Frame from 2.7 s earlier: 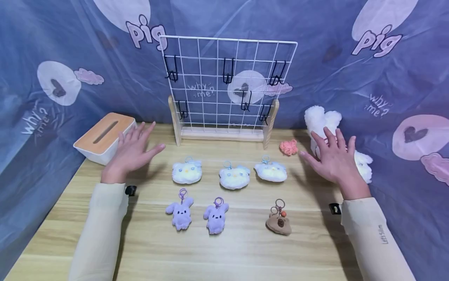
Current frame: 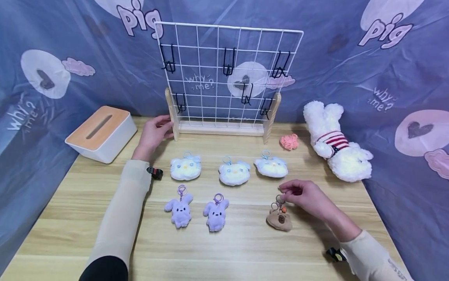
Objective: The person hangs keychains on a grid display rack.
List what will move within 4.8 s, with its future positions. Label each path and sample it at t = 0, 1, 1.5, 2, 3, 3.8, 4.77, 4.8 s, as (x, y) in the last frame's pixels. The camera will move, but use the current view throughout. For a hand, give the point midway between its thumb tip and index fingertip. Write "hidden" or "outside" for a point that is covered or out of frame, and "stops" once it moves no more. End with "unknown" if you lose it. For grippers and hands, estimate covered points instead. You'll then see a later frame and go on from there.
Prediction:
brown capybara plush keychain: (279, 220) (280, 220) (280, 220) (280, 221) (280, 219) (279, 205) (273, 190) (273, 190)
right hand: (285, 195) (286, 202) (287, 204) (290, 205) (291, 201) (289, 189) (290, 175) (290, 174)

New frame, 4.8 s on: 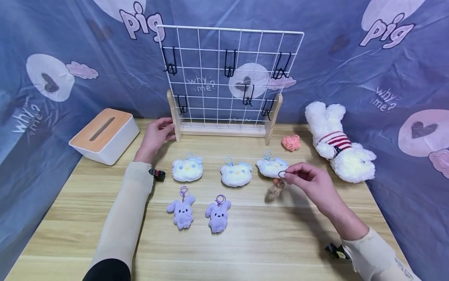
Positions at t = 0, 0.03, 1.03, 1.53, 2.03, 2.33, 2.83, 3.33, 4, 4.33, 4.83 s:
brown capybara plush keychain: (274, 190) (274, 190) (271, 161) (269, 153) (267, 144) (266, 138) (265, 134) (261, 130) stops
right hand: (292, 175) (291, 175) (286, 149) (283, 139) (281, 129) (279, 124) (277, 119) (274, 115) stops

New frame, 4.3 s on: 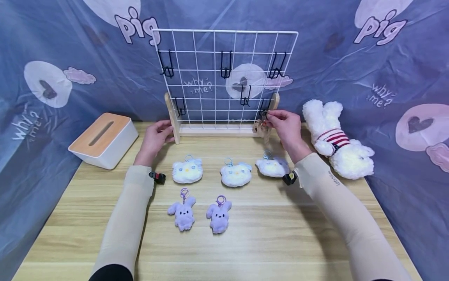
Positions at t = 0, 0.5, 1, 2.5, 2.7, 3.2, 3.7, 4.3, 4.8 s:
right hand: (273, 113) (274, 114) (274, 115) (262, 130) (255, 136) (240, 160) (231, 180) (226, 195) (224, 200)

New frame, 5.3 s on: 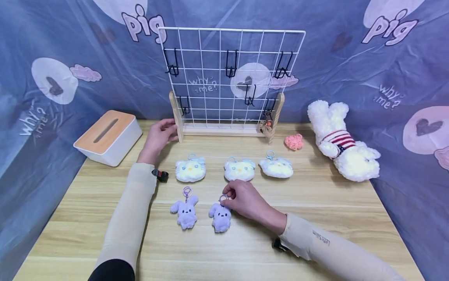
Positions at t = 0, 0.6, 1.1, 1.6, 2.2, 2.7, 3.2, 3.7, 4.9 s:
purple bunny plush keychain: (221, 216) (222, 218) (223, 218) (223, 218) (222, 218) (222, 218) (223, 219) (223, 210) (239, 166)
right hand: (226, 200) (227, 202) (229, 203) (230, 203) (230, 203) (228, 201) (226, 201) (227, 196) (242, 159)

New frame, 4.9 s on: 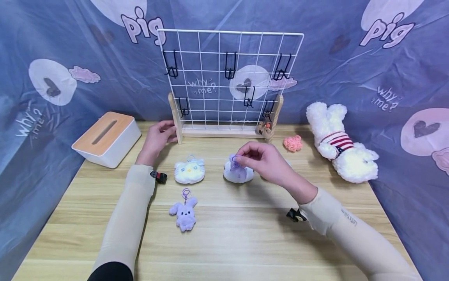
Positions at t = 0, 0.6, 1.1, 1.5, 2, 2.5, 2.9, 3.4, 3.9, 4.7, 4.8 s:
purple bunny plush keychain: (238, 168) (240, 159) (243, 151) (250, 140) (256, 129) (254, 125) (249, 124) (249, 123) (248, 122) (248, 118) (248, 118)
right hand: (241, 161) (244, 147) (249, 137) (257, 126) (265, 113) (263, 109) (259, 108) (259, 107) (258, 106) stops

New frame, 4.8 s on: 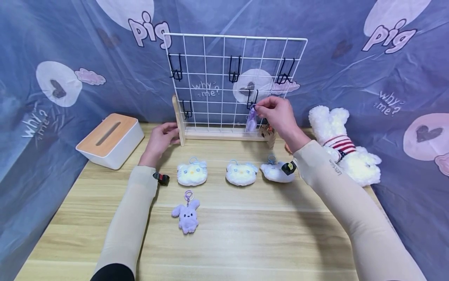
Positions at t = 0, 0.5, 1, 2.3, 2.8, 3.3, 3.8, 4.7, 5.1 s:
right hand: (262, 106) (261, 105) (265, 108) (265, 120) (256, 126) (242, 138) (221, 158) (196, 188) (192, 194)

